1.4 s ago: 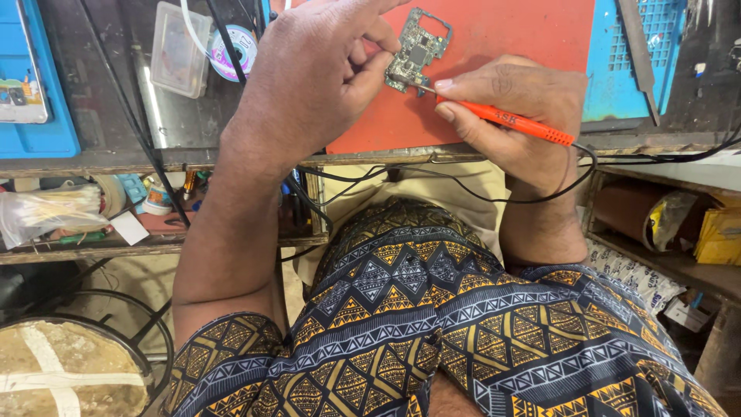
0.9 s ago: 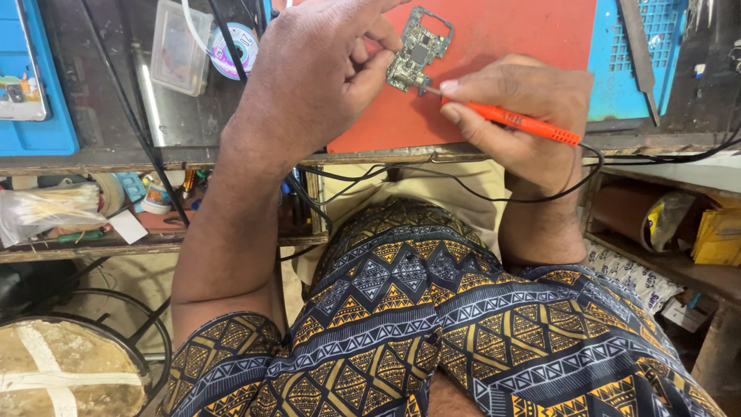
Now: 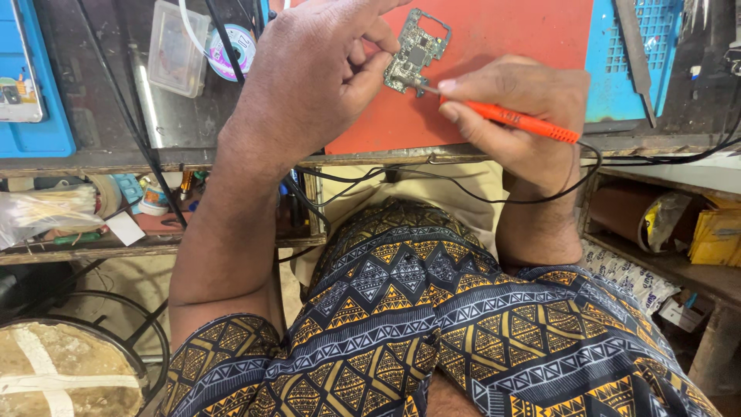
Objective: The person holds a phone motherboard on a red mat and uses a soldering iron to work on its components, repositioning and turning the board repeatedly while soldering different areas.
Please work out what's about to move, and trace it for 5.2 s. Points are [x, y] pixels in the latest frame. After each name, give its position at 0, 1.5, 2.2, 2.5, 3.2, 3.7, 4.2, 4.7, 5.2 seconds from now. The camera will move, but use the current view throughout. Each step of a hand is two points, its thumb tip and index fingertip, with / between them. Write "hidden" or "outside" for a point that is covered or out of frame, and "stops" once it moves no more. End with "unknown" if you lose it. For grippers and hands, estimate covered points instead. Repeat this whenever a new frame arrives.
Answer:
orange soldering iron: [491, 112] [495, 106] [477, 121] [467, 129] [476, 125] [478, 125] [478, 125] [484, 125] [487, 118]
left hand: [382, 53]/[397, 6] [382, 52]/[381, 44] [384, 56]/[379, 53] [383, 59]/[377, 54] [383, 58]/[380, 48] [383, 57]/[377, 49] [382, 58]/[380, 46] [384, 59]/[379, 53] [383, 55]/[377, 54]
right hand: [449, 99]/[456, 80] [450, 98]/[457, 80] [451, 108]/[447, 91] [441, 114]/[439, 95] [449, 114]/[447, 95] [444, 114]/[443, 92] [450, 112]/[446, 95] [451, 110]/[453, 92] [455, 104]/[455, 82]

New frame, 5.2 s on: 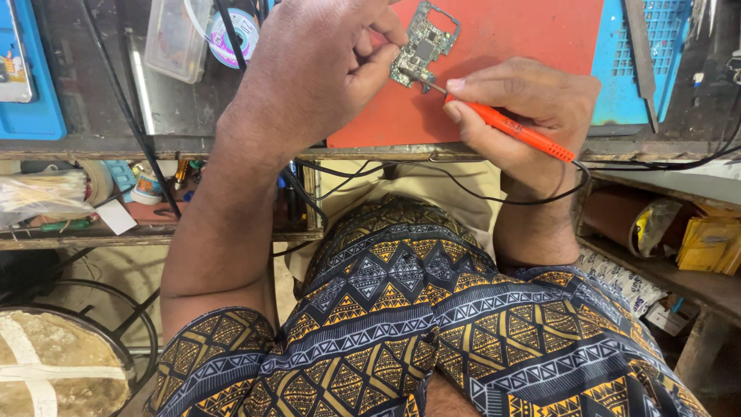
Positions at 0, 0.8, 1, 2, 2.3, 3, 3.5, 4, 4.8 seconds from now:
orange soldering iron: [491, 117] [496, 109] [495, 111] [502, 102] [497, 110] [502, 98] [505, 101] [503, 102] [498, 103]
left hand: [388, 48]/[381, 47] [389, 47]/[381, 47] [389, 49]/[379, 48] [389, 49]/[380, 50] [391, 47]/[382, 48] [394, 46]/[394, 25] [399, 45]/[409, 2] [393, 46]/[406, 11] [392, 45]/[393, 31]

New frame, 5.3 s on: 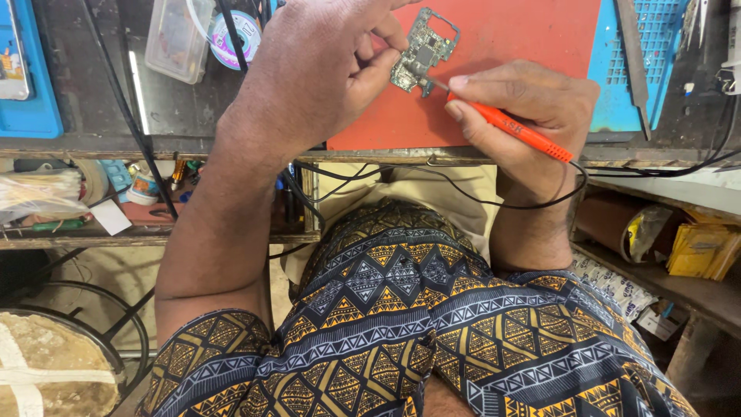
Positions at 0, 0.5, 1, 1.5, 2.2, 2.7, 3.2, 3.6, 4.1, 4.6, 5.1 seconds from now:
left hand: [394, 51]/[393, 38] [395, 49]/[390, 42] [396, 50]/[389, 49] stops

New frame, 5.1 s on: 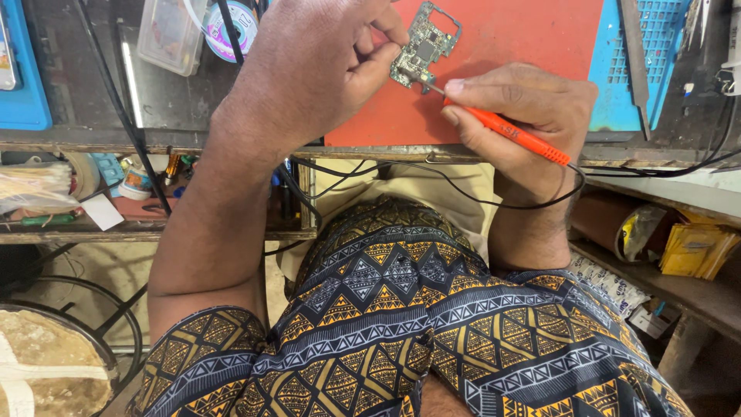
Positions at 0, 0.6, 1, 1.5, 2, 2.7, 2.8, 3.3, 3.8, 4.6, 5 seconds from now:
phone motherboard: [425, 49] [411, 50] [403, 31] [405, 48] [419, 42] [415, 39] stops
orange soldering iron: [490, 119] [547, 100] [541, 93] [514, 135] [509, 142] [495, 147] [497, 144] [499, 139] [496, 142] stops
left hand: [393, 48]/[386, 46] [389, 106]/outside [413, 79]/outside [376, 60]/outside [386, 58]/[358, 38] [384, 57]/[370, 34] [387, 56]/[376, 28] [394, 52]/[381, 21] stops
right hand: [453, 115]/[457, 90] [565, 74]/[544, 70] [555, 74]/[539, 59] [495, 111]/[499, 104] [481, 121]/[497, 107] [471, 126]/[484, 113] [470, 126]/[483, 113] stops

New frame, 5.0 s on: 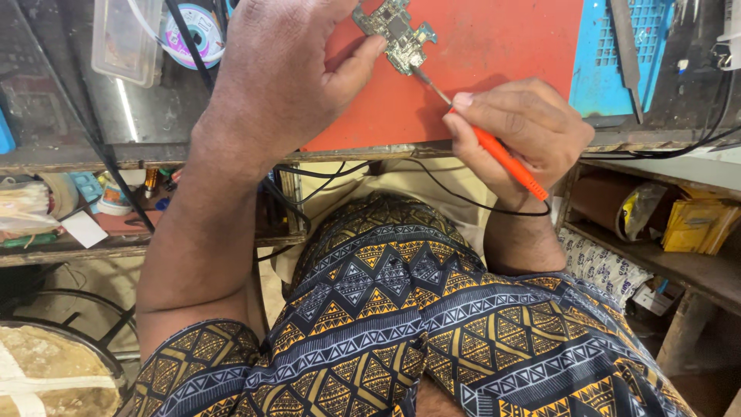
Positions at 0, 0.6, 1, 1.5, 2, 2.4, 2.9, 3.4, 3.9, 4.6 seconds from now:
orange soldering iron: [479, 134] [486, 124] [478, 130] [485, 125] [483, 120] [476, 126] [478, 121] [481, 124] [476, 122] [481, 117]
right hand: [453, 113]/[465, 100] [455, 110]/[466, 95] [453, 110]/[465, 94] [454, 109]/[464, 93] stops

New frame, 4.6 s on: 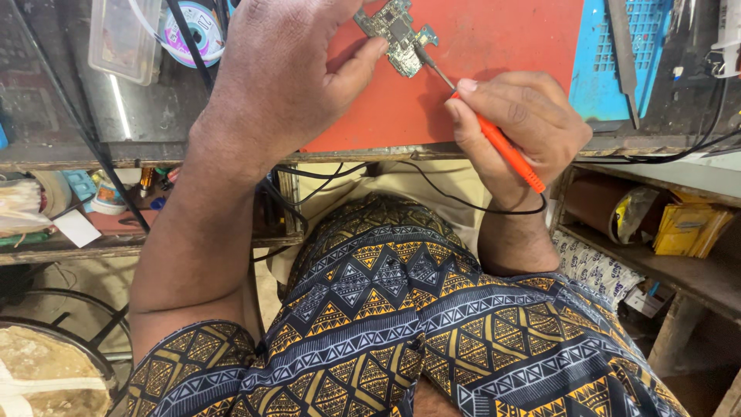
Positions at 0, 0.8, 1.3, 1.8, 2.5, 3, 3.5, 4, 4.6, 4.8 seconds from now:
left hand: [375, 50]/[356, 15] [377, 49]/[361, 8] [375, 48]/[359, 10] [376, 50]/[357, 9] [375, 50]/[358, 9] [379, 46]/[362, 12] [369, 47]/[378, 13] stops
right hand: [450, 107]/[461, 91] [451, 102]/[465, 88] [454, 105]/[466, 89] [457, 105]/[470, 89] [455, 106]/[468, 91] [460, 97]/[473, 86] [463, 98]/[477, 88] [462, 100]/[476, 87] [461, 110]/[473, 94] [459, 113]/[473, 96]

